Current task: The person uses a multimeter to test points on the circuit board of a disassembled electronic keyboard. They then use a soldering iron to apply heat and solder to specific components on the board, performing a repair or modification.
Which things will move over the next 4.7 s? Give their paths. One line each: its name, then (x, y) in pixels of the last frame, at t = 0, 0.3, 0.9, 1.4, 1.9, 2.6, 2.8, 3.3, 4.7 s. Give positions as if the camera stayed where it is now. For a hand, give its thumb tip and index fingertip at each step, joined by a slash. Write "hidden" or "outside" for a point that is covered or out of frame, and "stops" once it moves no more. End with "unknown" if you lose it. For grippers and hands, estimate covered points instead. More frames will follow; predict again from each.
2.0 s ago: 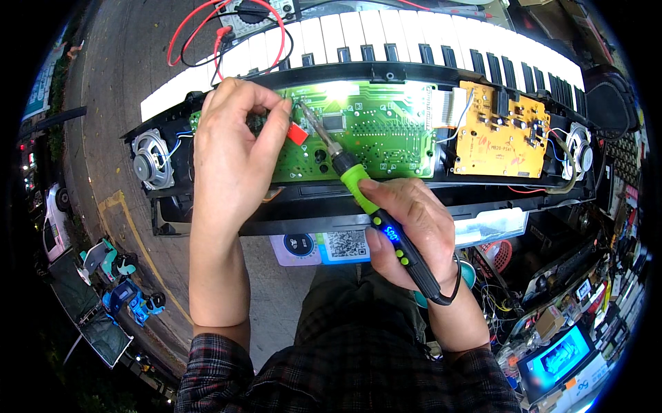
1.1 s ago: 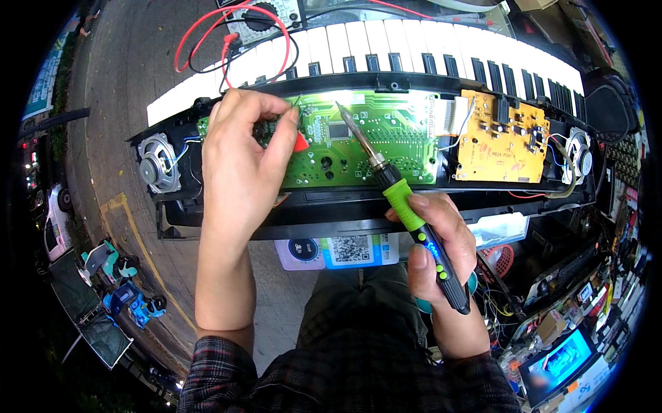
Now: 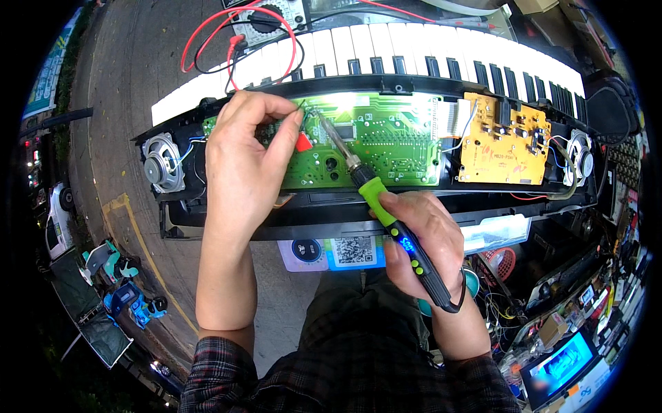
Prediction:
green and black soldering iron: (386, 212) (382, 211) (376, 209) (387, 210) (389, 213) (387, 228) (385, 226) (384, 225) (493, 117)
short thin dark wire: (301, 105) (301, 105) (301, 105) (295, 105) (285, 109) (307, 128) (306, 126) (306, 126) hidden
left hand: (292, 118)/(284, 112) (293, 118)/(283, 113) (292, 118)/(283, 114) (291, 119)/(282, 115) (282, 121)/(275, 117) (294, 143)/(292, 137) (295, 142)/(293, 137) (295, 144)/(294, 136) (289, 137)/(285, 128)
right hand: (384, 240)/(384, 200) (381, 238)/(381, 199) (376, 236)/(377, 197) (383, 238)/(386, 200) (383, 242)/(387, 203) (387, 258)/(385, 228) (386, 258)/(383, 228) (385, 253)/(382, 225) (535, 146)/(498, 93)

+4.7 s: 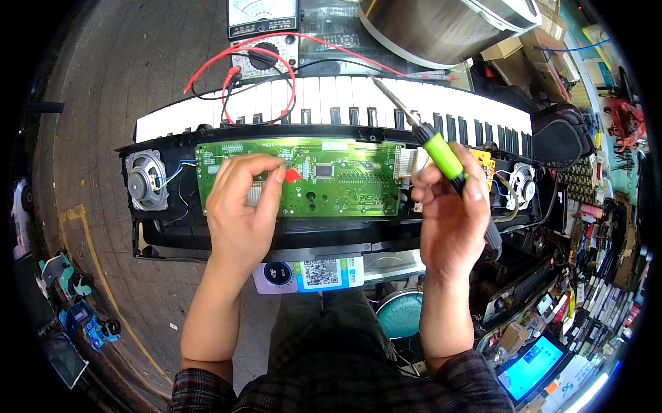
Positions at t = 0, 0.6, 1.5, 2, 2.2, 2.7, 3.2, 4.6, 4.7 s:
green and black soldering iron: (445, 162) (425, 210) (410, 208) (398, 212) (396, 212) (376, 220) (372, 204) (336, 237) (337, 237)
left hand: (275, 171)/(273, 163) (282, 171)/(280, 164) (310, 189)/(310, 177) (309, 194)/(303, 179) (311, 195)/(306, 178) (316, 213)/(315, 186) (327, 226)/(325, 182) (339, 237)/(332, 200) (339, 238)/(332, 200)
right hand: (476, 183)/(450, 142) (464, 227)/(428, 190) (442, 232)/(421, 196) (426, 248)/(415, 204) (411, 248)/(414, 209) (387, 241)/(400, 213) (358, 276)/(384, 204) (313, 242)/(345, 217) (313, 242)/(345, 217)

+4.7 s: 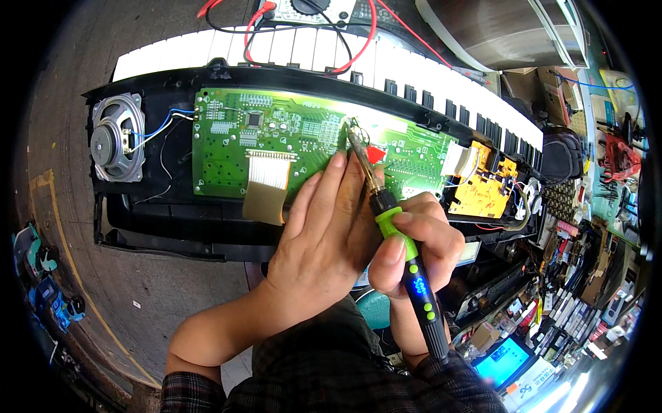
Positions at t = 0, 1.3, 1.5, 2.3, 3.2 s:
left hand: (369, 234)/(369, 189) (368, 231)/(373, 176) stops

